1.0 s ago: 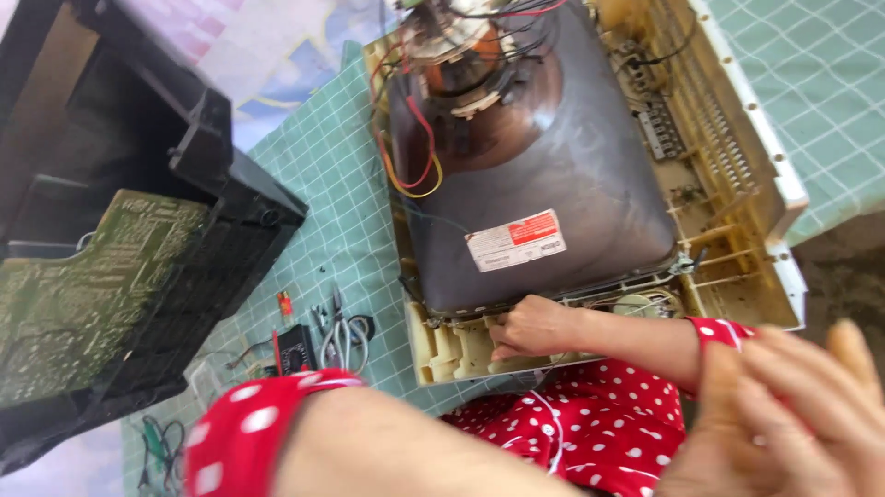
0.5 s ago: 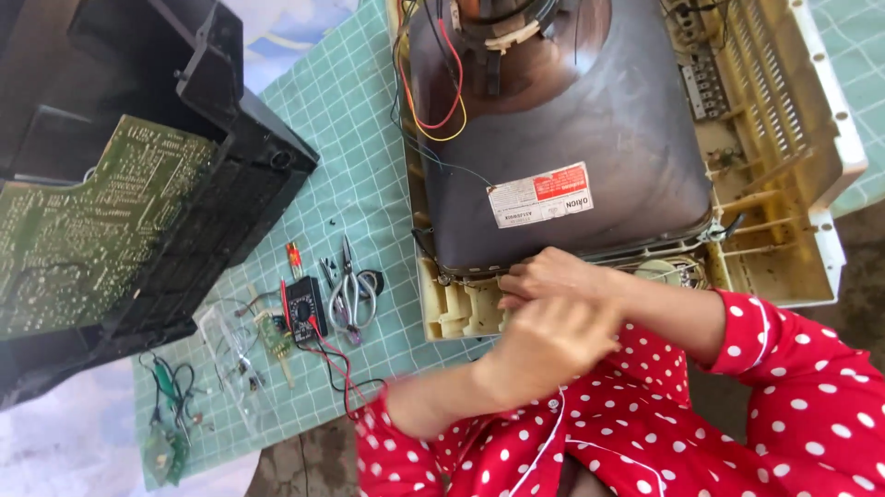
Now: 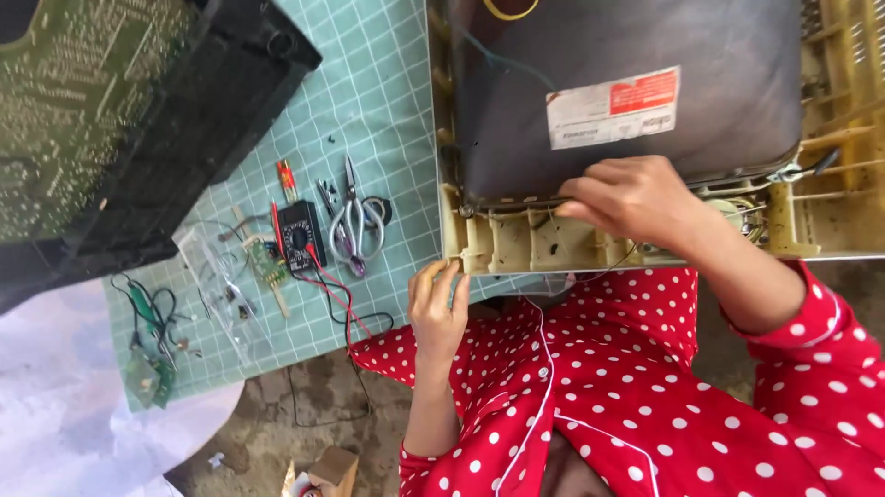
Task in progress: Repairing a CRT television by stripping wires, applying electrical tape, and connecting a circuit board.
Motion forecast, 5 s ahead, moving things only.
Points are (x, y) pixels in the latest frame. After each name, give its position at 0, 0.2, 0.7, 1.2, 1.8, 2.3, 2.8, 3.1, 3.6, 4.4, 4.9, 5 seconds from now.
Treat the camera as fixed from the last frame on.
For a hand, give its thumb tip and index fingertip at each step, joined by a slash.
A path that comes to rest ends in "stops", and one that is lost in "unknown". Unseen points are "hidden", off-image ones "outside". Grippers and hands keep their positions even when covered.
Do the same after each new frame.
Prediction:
purple-handled screwdriver: (348, 243) (348, 243) (348, 243) (348, 246) (332, 263) (293, 309) (482, 343) (525, 366) (470, 339) (389, 227) (395, 210) (395, 210)
left hand: (466, 274)/(456, 263) (445, 273)/(435, 261) (382, 284)/(373, 276) (372, 261)/(344, 263) (337, 278)/(334, 286) (292, 336)/(299, 340) (479, 402)/(457, 374) (528, 420)/(519, 379) (497, 417)/(456, 360) (400, 259)/(378, 251) (307, 290)/(283, 289) (250, 314)/(232, 313)
right hand: (562, 208)/(567, 198) (583, 243)/(586, 224) (613, 240)/(608, 232) (606, 232)/(607, 226) (592, 233)/(599, 231) (593, 233)/(599, 231) (526, 371)/(519, 347) (519, 366)/(507, 341) (470, 352)/(462, 339) (461, 281)/(446, 263) (453, 276)/(447, 263) (453, 273)/(448, 261)

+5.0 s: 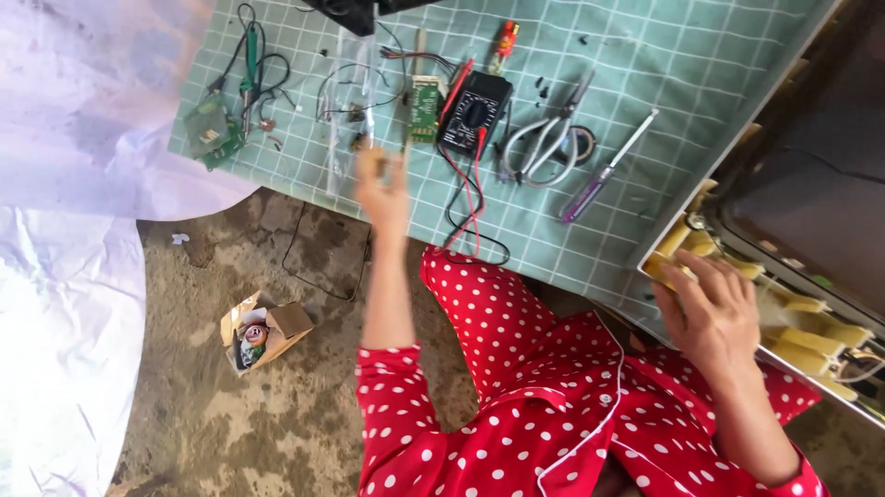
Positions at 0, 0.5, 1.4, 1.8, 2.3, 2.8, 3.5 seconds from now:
square green circuit board: (214, 133) (214, 133) (214, 124) (214, 123) (203, 119) (291, 145) (556, 266)
left hand: (396, 160)/(378, 145) (227, 143)/(226, 156) (210, 128)/(221, 137) (216, 130)/(223, 133) (205, 136)/(203, 136) (290, 177)/(275, 172) (535, 282)/(529, 275)
right hand: (654, 280)/(666, 267) (644, 269)/(662, 257) (636, 269)/(667, 274) (637, 268)/(668, 277) (634, 266)/(666, 282) (622, 258)/(652, 261) (711, 314)/(718, 306)

